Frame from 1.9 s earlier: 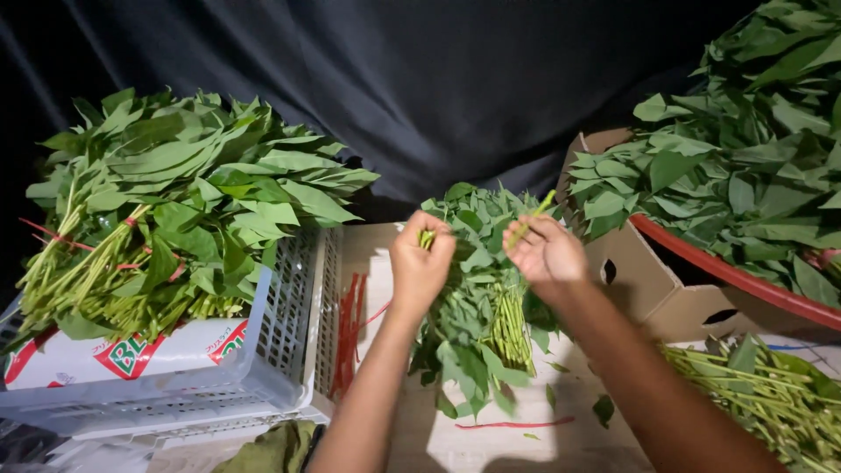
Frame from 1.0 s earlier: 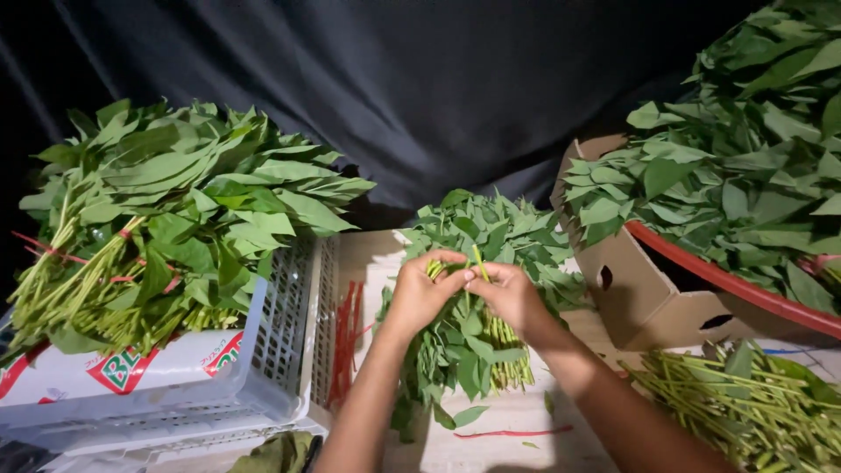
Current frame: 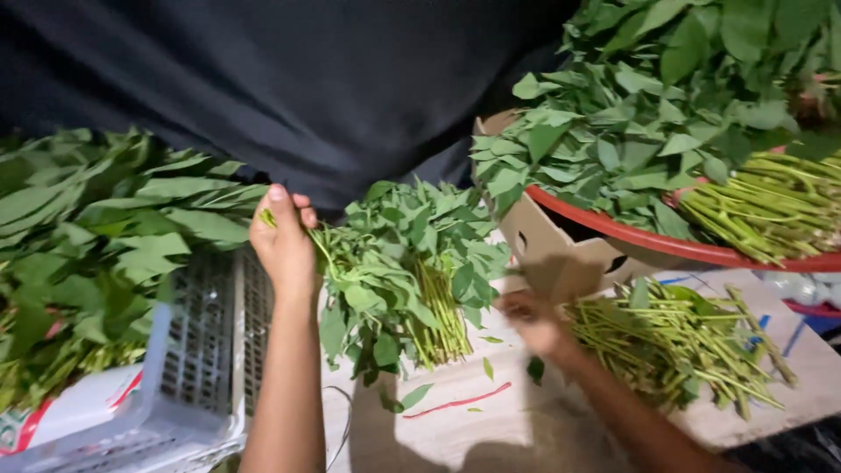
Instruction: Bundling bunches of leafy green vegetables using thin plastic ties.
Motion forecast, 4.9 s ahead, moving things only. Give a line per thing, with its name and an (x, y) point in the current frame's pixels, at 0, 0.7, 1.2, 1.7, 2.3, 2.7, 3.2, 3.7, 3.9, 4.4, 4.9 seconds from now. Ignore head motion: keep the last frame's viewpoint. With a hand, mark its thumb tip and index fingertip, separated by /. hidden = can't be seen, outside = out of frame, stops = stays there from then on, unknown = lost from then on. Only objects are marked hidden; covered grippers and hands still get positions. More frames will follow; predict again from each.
bunch of leafy greens: (361, 300) (265, 302) (299, 339) (383, 334) (379, 310) (370, 288) (343, 282) (289, 324) (304, 327) (312, 346) (294, 359)
thin bare green stem: hidden (437, 232) (410, 261) (421, 262) (536, 275) hidden hidden hidden hidden hidden hidden
long leafy green sprig: hidden hidden hidden hidden hidden hidden hidden (426, 298) (390, 263) (384, 229) (426, 187)
left hand: (271, 188)/(304, 201) (97, 250)/(156, 260) (393, 274)/(395, 252) (382, 267)/(384, 262) (328, 223)/(334, 225) (335, 196)/(346, 187) (220, 204)/(248, 199) (207, 251)/(235, 277) (284, 256)/(294, 271) (407, 263)/(391, 242) (350, 279)/(345, 279)
right hand: (506, 317)/(499, 300) (465, 261)/(459, 259) (451, 270)/(440, 269) (453, 265)/(442, 267) (563, 284)/(556, 277) (653, 312)/(650, 310) (531, 312)/(532, 309) (421, 345)/(425, 342) (413, 291)/(413, 295) (417, 266)/(411, 271) (453, 229)/(449, 229)

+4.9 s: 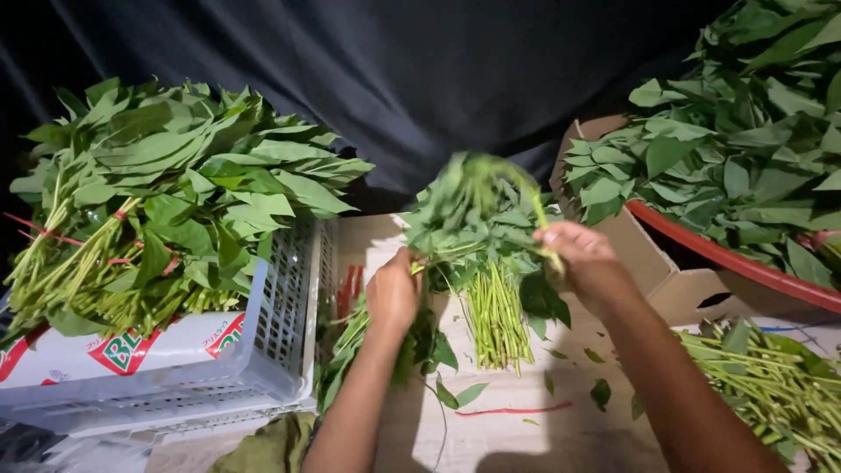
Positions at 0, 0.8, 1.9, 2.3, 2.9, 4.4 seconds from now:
bunch of leafy greens: (357, 339) (406, 320) (389, 302) (398, 318) (455, 347) (404, 275)
long leafy green sprig: (526, 191) (508, 202) (487, 222) (500, 210) (507, 231) hidden
left hand: (421, 271)/(416, 270) (510, 277)/(504, 277) (484, 256)/(484, 265) (487, 271)/(482, 270) (471, 249)/(468, 252) (350, 177)/(365, 184)
right hand: (547, 239)/(541, 238) (506, 248)/(506, 246) (504, 257)/(496, 261) (501, 255)/(498, 252) (517, 251)/(513, 253) (675, 337)/(662, 328)

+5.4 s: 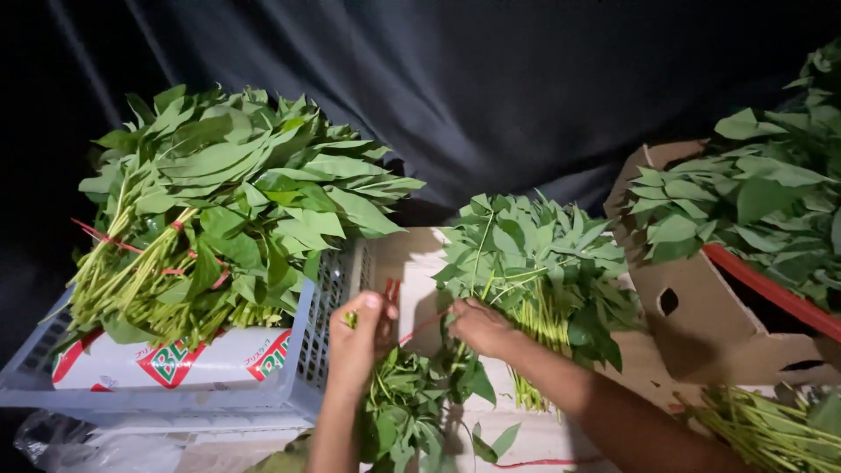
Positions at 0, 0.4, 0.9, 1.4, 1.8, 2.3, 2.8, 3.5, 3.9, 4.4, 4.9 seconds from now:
bunch of leafy greens: (405, 401) (429, 400) (441, 398) (471, 321) (568, 318) (615, 326) (530, 393) (574, 391) (601, 443) (622, 447) (622, 451)
left hand: (375, 293)/(391, 317) (402, 279)/(424, 293) (406, 277)/(429, 300) (564, 348)/(553, 373) (628, 433)/(600, 448) (612, 453)/(609, 438) (588, 407)/(566, 396) (648, 472)/outside (616, 431)/(624, 422) (608, 390)/(590, 363) (644, 442)/(609, 390)
right hand: (446, 336)/(455, 327) (465, 345)/(452, 346) (519, 325)/(510, 322) (538, 346)/(483, 386) (562, 359)/(531, 372) (595, 365)/(578, 362) (586, 436)/(575, 420) (632, 429)/(639, 449) (650, 436)/(640, 413) (618, 385)/(610, 367) (613, 381)/(595, 369)

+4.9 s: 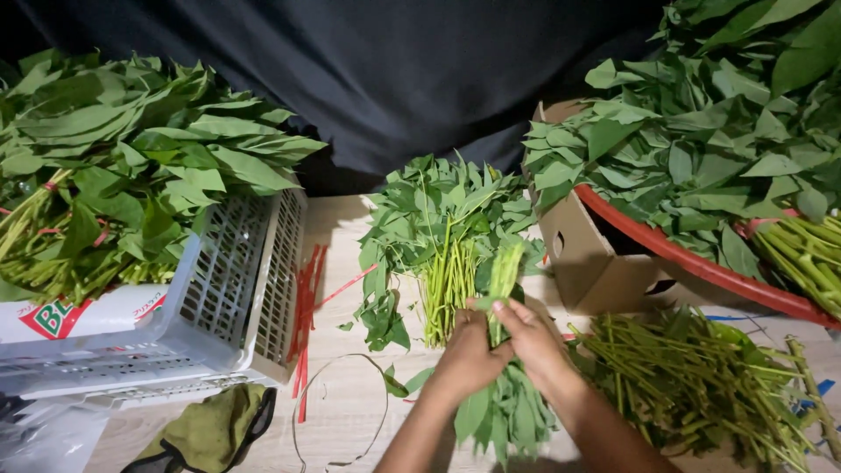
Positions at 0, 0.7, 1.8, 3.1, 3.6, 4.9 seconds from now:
bunch of leafy greens: (502, 361) (559, 376) (499, 351) (479, 312) (459, 320) (453, 339)
thin red plastic tie: hidden (484, 385) (471, 276) (437, 261) (420, 278) (437, 281)
left hand: (512, 348)/(492, 312) (463, 380)/(460, 392) (450, 305)/(454, 315) (435, 288)/(438, 295) (400, 290)/(412, 306) (442, 286)/(443, 280)
right hand: (497, 304)/(489, 298) (537, 329)/(539, 339) (473, 307)/(460, 309) (441, 277)/(445, 299) (431, 285)/(432, 304) (449, 286)/(442, 275)

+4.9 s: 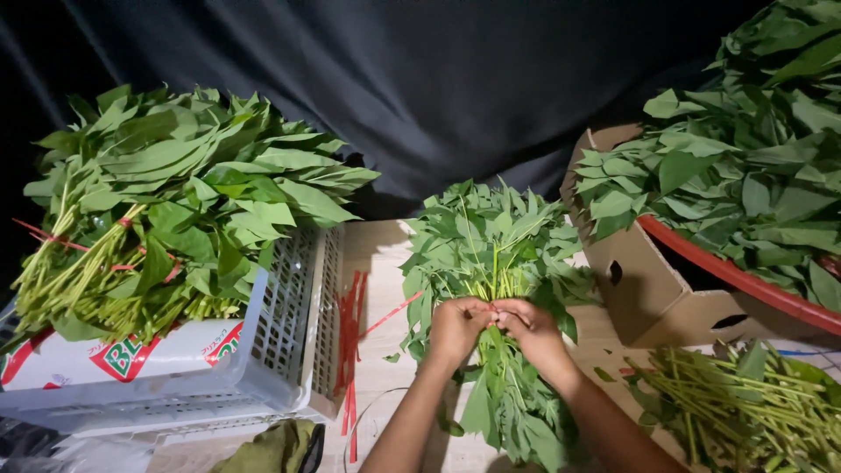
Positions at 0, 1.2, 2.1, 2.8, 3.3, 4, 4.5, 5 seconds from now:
thin red plastic tie: (493, 313) (479, 327) (486, 323) (488, 323) (486, 328) stops
left hand: (496, 318)/(497, 311) (467, 331)/(462, 332) (489, 332)/(488, 320) (489, 327)/(488, 315) (491, 330)/(490, 324) (485, 337)/(485, 334) stops
right hand: (503, 318)/(494, 305) (488, 328)/(488, 327) (496, 329)/(493, 330) (492, 321)/(489, 316) (491, 320)/(487, 321) (493, 323)/(492, 316) (494, 339)/(490, 334) (492, 334)/(487, 323)

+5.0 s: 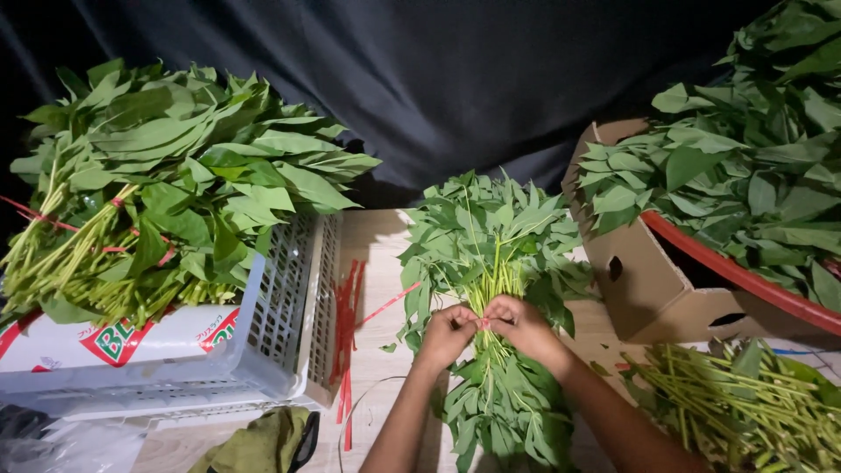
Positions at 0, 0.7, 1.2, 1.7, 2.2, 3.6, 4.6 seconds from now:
bunch of leafy greens: (502, 378) (506, 376) (508, 375) (501, 376) (480, 329) (153, 81) (189, 176)
thin red plastic tie: (482, 323) (493, 330) (492, 335) (490, 332) (449, 280) (154, 171) (181, 224)
left hand: (477, 329)/(480, 325) (482, 339)/(487, 344) (482, 351)/(483, 359) (493, 333)/(467, 320) (439, 286)/(434, 285) (126, 196)/(96, 161) (171, 236)/(172, 215)
right hand: (489, 327)/(484, 316) (500, 316)/(500, 320) (499, 316)/(493, 321) (493, 322)/(493, 327) (535, 310)/(530, 325) (215, 57)/(251, 60) (200, 170)/(217, 151)

